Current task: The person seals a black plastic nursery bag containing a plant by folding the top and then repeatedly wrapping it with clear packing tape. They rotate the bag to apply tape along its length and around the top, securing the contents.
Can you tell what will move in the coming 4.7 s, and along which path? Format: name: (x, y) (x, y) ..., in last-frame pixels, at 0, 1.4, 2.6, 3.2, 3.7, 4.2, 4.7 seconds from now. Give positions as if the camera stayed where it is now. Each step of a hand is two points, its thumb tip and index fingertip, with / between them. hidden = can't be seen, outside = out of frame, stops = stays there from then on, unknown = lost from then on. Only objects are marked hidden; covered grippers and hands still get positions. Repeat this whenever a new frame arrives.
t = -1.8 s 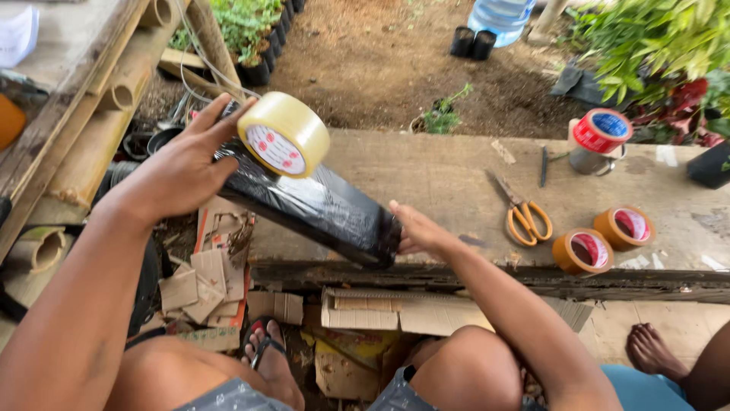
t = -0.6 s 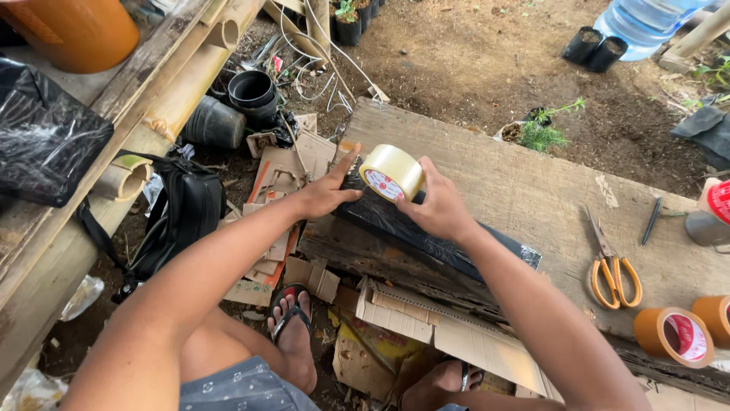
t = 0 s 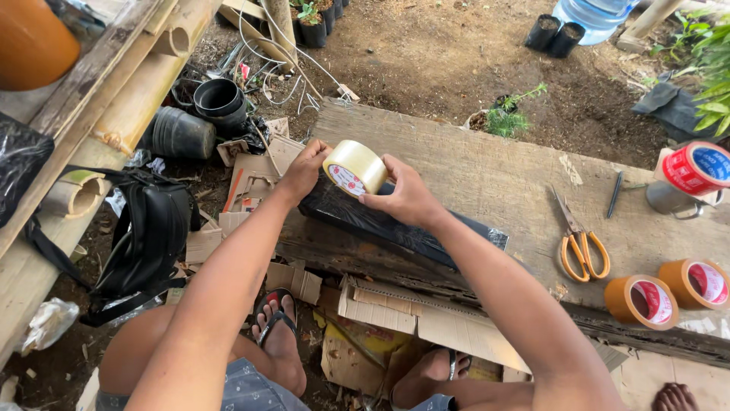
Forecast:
long black plastic-wrapped package: (401, 223) (392, 223) (394, 212) (390, 190) (410, 174) (390, 169) (400, 170)
roll of clear packing tape: (355, 169) (523, 263) (498, 284) (486, 286) (460, 297) (449, 301) (449, 293)
left hand: (328, 150)/(330, 157) (330, 152)/(327, 152) (410, 191)/(384, 148) (462, 283)/(492, 235) (441, 273)/(476, 253) (422, 272)/(453, 251) (420, 271)/(462, 254)
right hand: (362, 198)/(369, 174) (548, 250)/(545, 264) (530, 281)/(517, 290) (518, 283)/(507, 290) (473, 287)/(466, 292) (464, 300)/(458, 299) (459, 310)/(454, 304)

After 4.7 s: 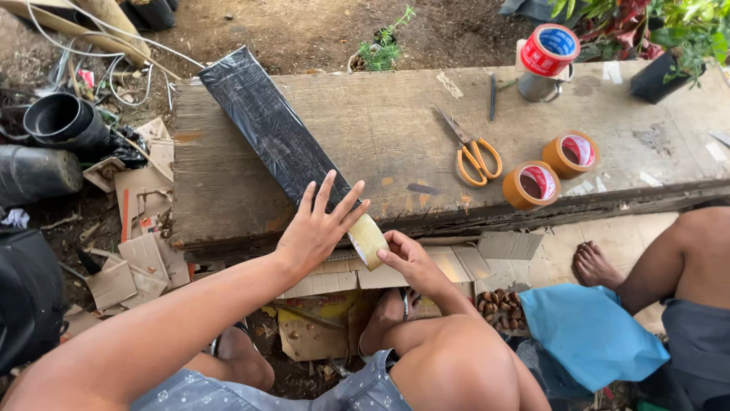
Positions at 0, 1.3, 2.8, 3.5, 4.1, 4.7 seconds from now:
long black plastic-wrapped package: (279, 135) (269, 145) (281, 148) (277, 152) (276, 151) (279, 143)
roll of clear packing tape: (367, 241) (367, 258) (344, 320) (161, 266) (162, 289) (151, 293)
left hand: (334, 229)/(366, 200) (382, 269)/(363, 231) (360, 328)/(352, 300) (193, 276)/(180, 246) (184, 296)/(188, 264) (178, 301)/(185, 261)
right hand: (379, 252)/(375, 249) (416, 198)/(418, 187) (349, 223)/(326, 188) (349, 224)/(323, 187) (333, 229)/(321, 174) (341, 244)/(315, 198)

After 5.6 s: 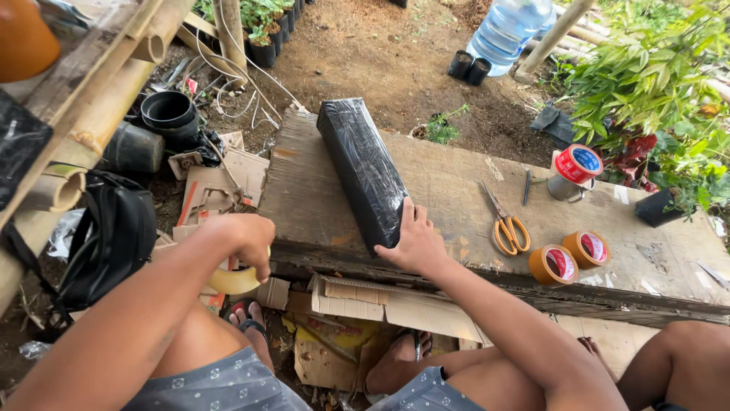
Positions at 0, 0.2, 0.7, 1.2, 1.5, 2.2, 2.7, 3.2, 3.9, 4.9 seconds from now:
long black plastic-wrapped package: (365, 174) (373, 152) (414, 119) (402, 154) (401, 150) (387, 136) (387, 136) (387, 136) (387, 136) (385, 152)
roll of clear packing tape: (237, 274) (238, 277) (227, 268) (234, 268) (227, 271) (315, 232) (408, 27) (470, 92) (475, 103) (435, 165)
left hand: (261, 284)/(254, 261) (261, 281)/(252, 263) (253, 274)/(262, 236) (257, 274)/(278, 215) (253, 277)/(267, 223) (328, 248)/(341, 178) outside outside (402, 5)/outside (409, 39)/(399, 43)
right hand: (377, 251)/(412, 196) (402, 201)/(427, 146) (431, 61)/outside (434, 138)/(400, 63) (435, 152)/(410, 35) (394, 139)/(416, 25) (420, 118)/(464, 9) (481, 80)/(465, 81) (501, 88)/(476, 88) (442, 166)/(432, 174)

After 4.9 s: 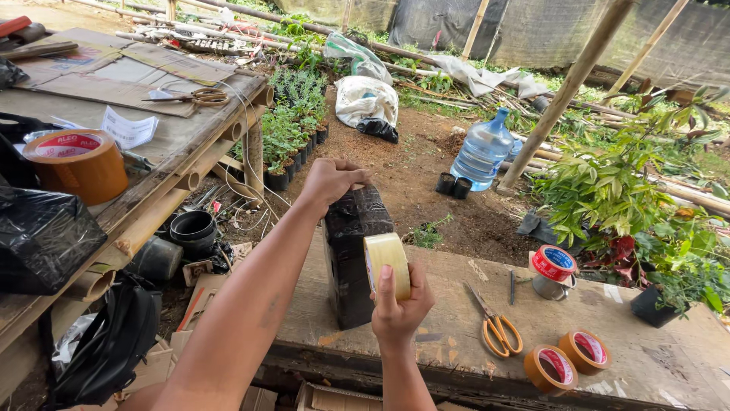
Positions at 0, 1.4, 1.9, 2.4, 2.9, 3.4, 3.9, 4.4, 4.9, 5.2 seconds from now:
long black plastic-wrapped package: (356, 257) (355, 252) (347, 255) (347, 266) (325, 252) (316, 269) (337, 308) (345, 311) (341, 318) (333, 320)
roll of clear packing tape: (387, 266) (392, 269) (385, 270) (375, 263) (361, 251) (272, 226) (283, 264) (295, 268) (295, 270) (301, 272)
left hand: (370, 173)/(365, 175) (365, 171)/(361, 173) (337, 190)/(342, 192) (361, 246)/(349, 182) (329, 249)/(365, 205) (277, 262)/(250, 196) (279, 316)/(261, 240) (280, 313)/(267, 251) (270, 260)/(271, 266) (272, 261)/(271, 269)
right hand: (390, 266)/(387, 273) (400, 268)/(393, 274) (396, 273)/(386, 274) (392, 264)/(387, 257) (407, 264)/(403, 262) (398, 274)/(400, 294) (401, 266)/(420, 253) (295, 281)/(308, 266) (296, 287)/(301, 269) (301, 287)/(310, 274)

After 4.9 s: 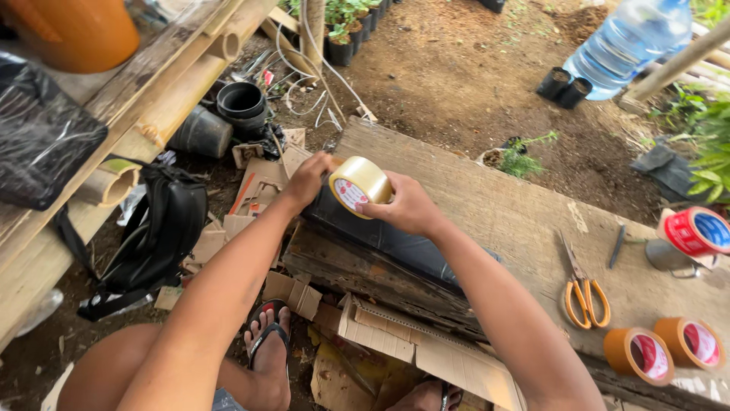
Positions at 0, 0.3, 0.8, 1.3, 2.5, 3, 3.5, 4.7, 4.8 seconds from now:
long black plastic-wrapped package: (399, 240) (392, 241) (392, 239) (392, 242) (403, 251) (408, 247) stops
roll of clear packing tape: (359, 187) (367, 191) (514, 259) (529, 288) (578, 256) (542, 298) (536, 305) (520, 308) (517, 306)
left hand: (330, 164)/(331, 171) (332, 167)/(331, 175) (333, 169)/(327, 176) (336, 169)/(330, 175) (334, 193)/(331, 188) (332, 203)/(341, 191) (334, 203)/(351, 189) (366, 204)/(350, 171) (371, 210)/(347, 169)
right hand: (360, 209)/(366, 186) (365, 212)/(376, 194) (514, 240)/(515, 258) (539, 273)/(535, 289) (597, 228)/(583, 238) (560, 281)/(552, 291) (547, 285)/(545, 302) (535, 291)/(535, 303) (534, 291)/(534, 303)

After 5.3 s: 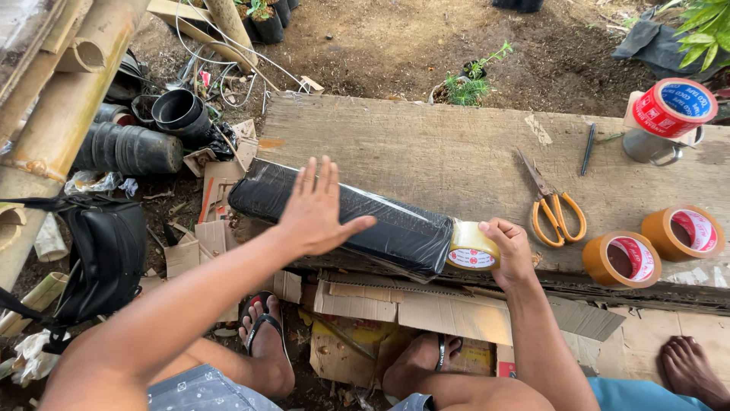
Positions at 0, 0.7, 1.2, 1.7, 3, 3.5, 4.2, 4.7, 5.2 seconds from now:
long black plastic-wrapped package: (342, 219) (345, 215) (342, 221) (335, 217) (323, 195) (329, 187) (358, 194) (356, 189) (259, 186)
roll of clear packing tape: (473, 245) (476, 245) (470, 243) (472, 248) (321, 54) (458, 116) (471, 139) (460, 159) (369, 167)
left hand: (369, 216)/(328, 160) (499, 275)/(453, 199) (345, 208)/(301, 161) (428, 291)/(464, 209) (334, 137)/(309, 46) (330, 130)/(319, 80) (331, 78)/(331, 96) (331, 84)/(317, 81) (297, 195)/(317, 75)
right hand: (484, 224)/(490, 239) (481, 223)/(485, 238) (481, 222)/(486, 236) (481, 224)/(485, 238) outside/(334, 16) (461, 38)/(462, 74) (473, 85)/(462, 111) (464, 109)/(452, 125) (388, 99)/(376, 132)

